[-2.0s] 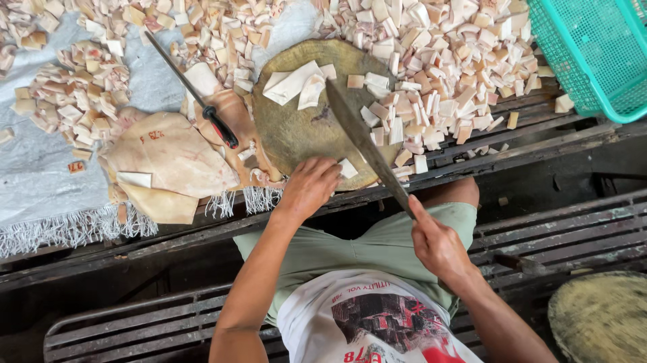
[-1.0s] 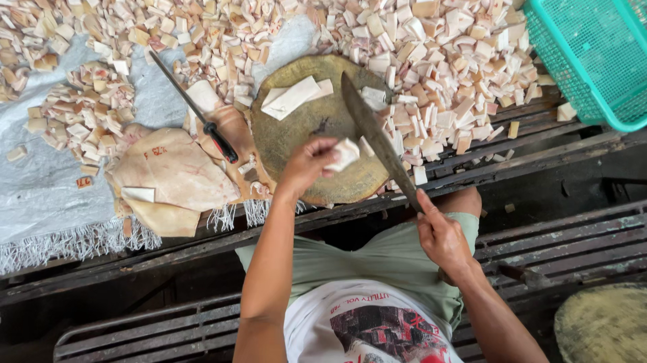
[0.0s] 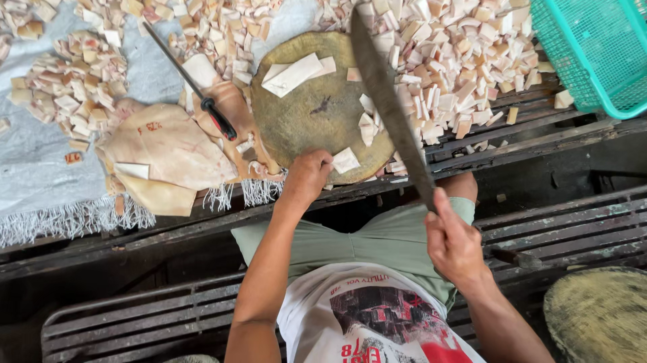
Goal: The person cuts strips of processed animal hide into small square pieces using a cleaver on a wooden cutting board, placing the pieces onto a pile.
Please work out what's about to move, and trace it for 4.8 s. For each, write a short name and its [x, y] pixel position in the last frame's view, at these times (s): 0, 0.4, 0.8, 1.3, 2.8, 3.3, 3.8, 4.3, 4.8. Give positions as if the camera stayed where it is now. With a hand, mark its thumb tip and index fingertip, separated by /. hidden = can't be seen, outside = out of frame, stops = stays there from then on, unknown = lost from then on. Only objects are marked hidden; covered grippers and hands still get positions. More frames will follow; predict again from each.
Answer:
long cleaver with wooden handle: [400, 133] [370, 151] [359, 177] [376, 136] [371, 147] [363, 146] [353, 160] [371, 138] [390, 106]
long white hide strip: [293, 76] [293, 76] [293, 76] [310, 85] [335, 166] [332, 164] [328, 170] hidden hidden
long pinkish hide strip: [276, 73] [276, 73] [276, 73] [276, 73] [276, 73] [276, 73] [276, 73] [276, 73] [310, 54]
left hand: [331, 167]/[328, 160] [326, 165]/[324, 160] [272, 99]/[260, 80] [306, 103]/[301, 92] [320, 182]/[321, 172] [316, 178]/[318, 172] [319, 179]/[317, 174] [273, 103]/[267, 82] [290, 88]/[272, 56]
right hand: [432, 218]/[440, 191] [411, 222]/[408, 190] [411, 230]/[400, 199] [415, 189]/[409, 159] [415, 216]/[414, 187] [413, 221]/[411, 191] [401, 224]/[397, 192] [419, 198]/[413, 170] [425, 169]/[422, 137]

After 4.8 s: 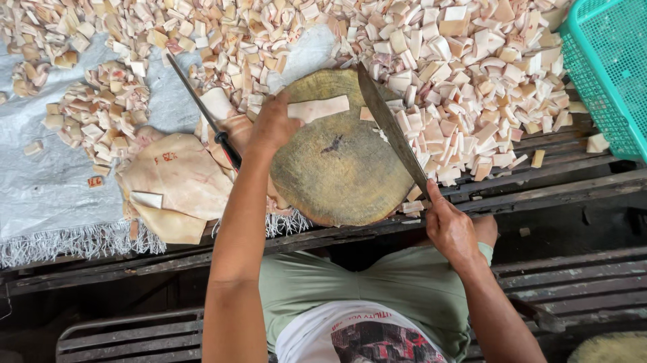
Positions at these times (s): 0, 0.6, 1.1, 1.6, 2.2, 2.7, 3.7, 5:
long cleaver with wooden handle: [401, 147] [412, 185] [382, 199] [374, 197] [373, 194] [362, 199] [362, 204] [189, 180]
long pinkish hide strip: [317, 108] [365, 204] [352, 212] [347, 207] [342, 207] [339, 204] [356, 186] hidden
left hand: [301, 124]/[286, 93] [332, 213]/[344, 202] [321, 227]/[326, 215] [314, 220]/[329, 207] [319, 219]/[329, 208] [317, 215]/[329, 208] [323, 216]/[319, 205] [176, 204]/[139, 204]
right hand: [434, 213]/[433, 182] [435, 250]/[444, 218] [425, 267]/[423, 237] [418, 264]/[412, 235] [419, 269]/[412, 238] [408, 269]/[402, 239] [420, 256]/[408, 229] [214, 207]/[210, 179]

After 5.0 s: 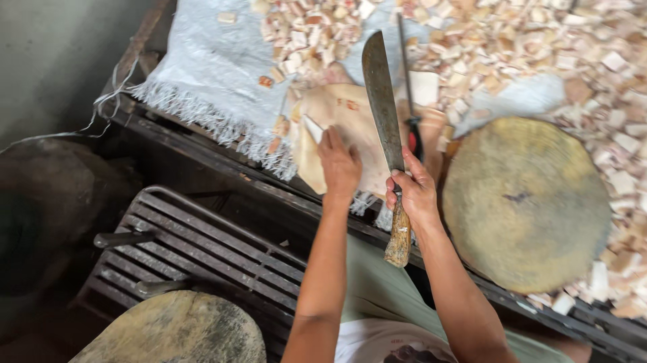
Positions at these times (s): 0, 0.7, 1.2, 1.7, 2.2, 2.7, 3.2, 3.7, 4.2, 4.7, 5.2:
long cleaver with wooden handle: [389, 136] [393, 125] [398, 136] [622, 267] [591, 264] outside [609, 281] [555, 262] [551, 269] [593, 263] outside
wide pale hide strip: [311, 166] [329, 140] [345, 176] [529, 245] [565, 244] [558, 236] [516, 239] [539, 255] [539, 255] [544, 268] [536, 256]
narrow white hide strip: hidden hidden hidden hidden hidden hidden hidden hidden hidden [613, 267] [596, 253]
left hand: [354, 146]/[330, 124] [330, 146]/[311, 128] [334, 159]/[344, 145] [559, 246]/[561, 230] [529, 230]/[538, 207] [522, 217]/[526, 207] [503, 229]/[503, 210] [505, 259]/[493, 220] [518, 232]/[516, 206] [531, 251]/[559, 242] [515, 268]/[524, 238]
right hand: [395, 175]/[403, 147] [393, 164]/[400, 140] [399, 169]/[409, 145] [579, 329]/[629, 305] [569, 345]/[601, 322] outside [583, 358]/[616, 338] [546, 345]/[571, 317] [548, 359]/[570, 329] [574, 339]/[603, 315] outside

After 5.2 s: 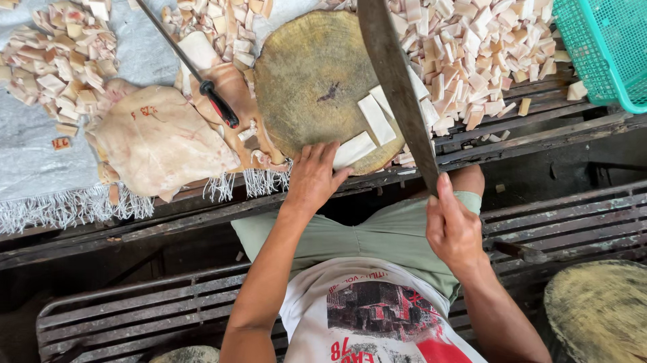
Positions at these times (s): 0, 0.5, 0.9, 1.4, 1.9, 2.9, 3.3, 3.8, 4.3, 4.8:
long cleaver with wooden handle: [409, 113] [401, 119] [383, 137] [403, 133] [458, 139] [401, 115] [370, 150] [359, 161] [456, 133] [430, 129]
square white hide piece: [404, 93] [404, 93] [404, 93] [404, 93] [404, 93] [404, 93] [404, 93] [404, 93] [410, 92] [367, 61]
narrow white hide strip: [377, 119] [377, 119] [377, 119] [377, 119] [383, 126] [351, 144] [349, 148] stops
left hand: [347, 172]/[335, 144] [342, 173]/[332, 150] [343, 174]/[332, 155] [336, 136]/[337, 121] [376, 111]/[369, 105] [342, 165]/[336, 143] [338, 166]/[334, 153] [340, 169]/[333, 159] [396, 93]/[385, 65] [361, 65]/[352, 63]
right hand: [435, 202]/[449, 180] [432, 207]/[442, 181] [426, 213]/[426, 185] [434, 207]/[439, 173] [459, 197]/[474, 168] [431, 193]/[438, 164] [413, 218]/[408, 187] [408, 228]/[400, 197] [457, 198]/[473, 169] [447, 206]/[456, 176]

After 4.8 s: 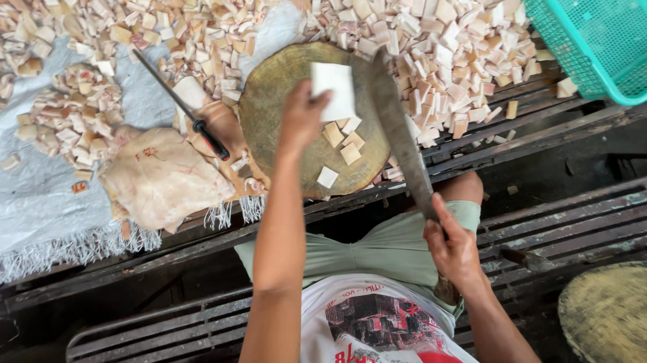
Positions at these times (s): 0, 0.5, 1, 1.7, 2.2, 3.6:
long cleaver with wooden handle: [406, 149] [370, 157] [336, 170] [351, 169] [362, 151] [415, 154]
square white hide piece: [333, 91] [318, 154] [325, 168] [333, 177] [331, 174] [329, 183]
left hand: [330, 94]/[323, 92] [319, 165]/[314, 153] [310, 188]/[288, 166] [321, 181]/[327, 157] [330, 197]/[310, 165] [349, 138]/[345, 117]
right hand: [432, 225]/[438, 195] [411, 216]/[405, 187] [384, 228]/[374, 199] [399, 234]/[390, 202] [401, 224]/[402, 194] [434, 217]/[441, 186]

